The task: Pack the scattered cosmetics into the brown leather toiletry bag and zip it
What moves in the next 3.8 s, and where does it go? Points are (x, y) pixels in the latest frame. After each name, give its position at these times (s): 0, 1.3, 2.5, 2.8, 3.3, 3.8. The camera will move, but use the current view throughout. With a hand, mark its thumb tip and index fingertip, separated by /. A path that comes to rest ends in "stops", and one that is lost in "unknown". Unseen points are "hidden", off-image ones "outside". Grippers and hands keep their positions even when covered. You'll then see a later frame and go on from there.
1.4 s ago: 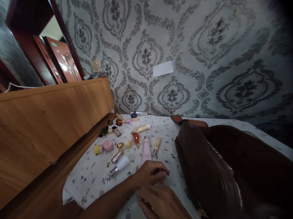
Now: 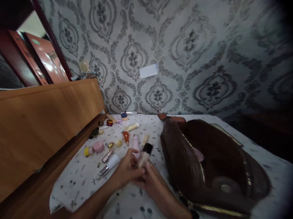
beige foundation bottle: (143, 160) (145, 177) (147, 178) (146, 179) stops
black foundation cap: (148, 148) (128, 149) (141, 163) (140, 165) stops
left hand: (144, 170)/(140, 154) (127, 138)/(128, 152) (142, 157)/(141, 164) (143, 159)/(142, 166) stops
right hand: (147, 162)/(138, 157) (139, 169)/(137, 173) (138, 171)/(139, 178) (138, 172)/(139, 181) (137, 174)/(137, 180) (138, 175)/(137, 180)

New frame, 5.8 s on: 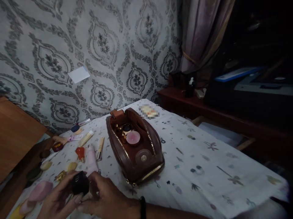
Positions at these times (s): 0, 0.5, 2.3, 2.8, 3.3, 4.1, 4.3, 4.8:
beige foundation bottle: (90, 190) (101, 193) hidden hidden hidden hidden hidden hidden
black foundation cap: (81, 184) (85, 177) hidden hidden hidden hidden hidden hidden
left hand: (81, 191)/(80, 175) (82, 181)/(85, 168) (98, 178)/(101, 178) (99, 180)/(102, 180) (99, 180)/(102, 179) (92, 176)/(95, 175) (89, 176)/(94, 173) (92, 173)/(94, 162)

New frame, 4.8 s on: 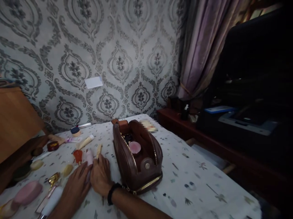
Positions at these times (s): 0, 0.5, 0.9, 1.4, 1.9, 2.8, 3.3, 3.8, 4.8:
orange teardrop bottle: (78, 156) (78, 156) (78, 156) (78, 156) (78, 156) (67, 159) (79, 163) (81, 168) (83, 165)
left hand: (87, 178)/(91, 166) (81, 176)/(84, 166) (82, 171)/(83, 164) (85, 169)/(85, 162) (84, 170)/(85, 163) (71, 168)/(75, 166) (66, 159)/(67, 159) (63, 160)/(66, 164) (56, 160)/(63, 162)
right hand: (93, 169)/(91, 161) (87, 173)/(86, 164) (87, 175)/(86, 167) (88, 173)/(86, 164) (90, 167)/(85, 163) (90, 168)/(86, 164) (82, 170)/(84, 157) (78, 173)/(80, 164) (81, 171)/(79, 162)

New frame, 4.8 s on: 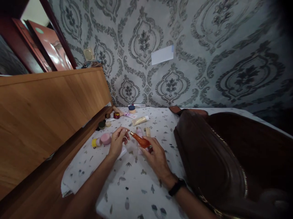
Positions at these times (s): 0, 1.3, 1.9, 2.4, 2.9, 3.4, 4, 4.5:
orange teardrop bottle: (141, 141) (142, 142) (142, 142) (141, 143) (139, 143) (142, 144) (140, 147) (139, 157)
left hand: (126, 128)/(128, 131) (129, 130)/(132, 131) (131, 131)/(133, 132) (129, 130)/(133, 131) (130, 131)/(132, 131) (132, 132)/(134, 133) (135, 135)/(135, 137) (141, 146)/(142, 145)
right hand: (142, 146)/(141, 138) (141, 146)/(140, 139) (141, 146)/(141, 137) (138, 146)/(138, 139) (142, 140)/(137, 149) (147, 139)/(134, 145) (148, 142)/(135, 150) (155, 150)/(137, 163)

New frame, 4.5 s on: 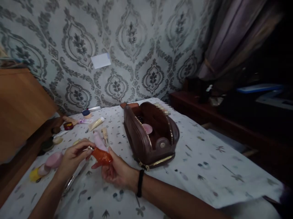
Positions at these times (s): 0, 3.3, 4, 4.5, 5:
orange teardrop bottle: (103, 157) hidden (159, 137) (159, 137) hidden
left hand: (94, 147)/(96, 145) (150, 138)/(148, 139) (156, 133)/(151, 138) (154, 111)/(155, 116) (118, 130)/(118, 129)

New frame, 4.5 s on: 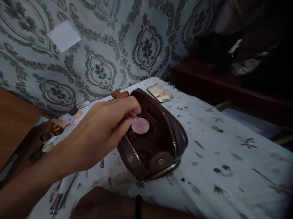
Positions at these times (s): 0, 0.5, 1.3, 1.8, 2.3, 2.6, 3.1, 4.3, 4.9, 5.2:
white tube with silver cap: (64, 187) (64, 187) (64, 187) (66, 182) (68, 176) (72, 171) (75, 164) (86, 160) stops
left hand: (131, 116)/(135, 121) (91, 144)/(94, 140) (87, 155)/(91, 151) (70, 184)/(68, 167) (62, 172)/(65, 159) (65, 167)/(67, 159) (61, 158)/(68, 154) (73, 164)/(81, 154) (75, 168)/(84, 156) (76, 176)/(81, 160)
right hand: outside (69, 215)/outside (75, 187)/(78, 195) (74, 186)/(78, 191) (71, 188)/(77, 189) (70, 189)/(76, 184) (76, 182)/(85, 169) (89, 159)/(97, 156) (86, 161)/(96, 148) (88, 157)/(96, 152)

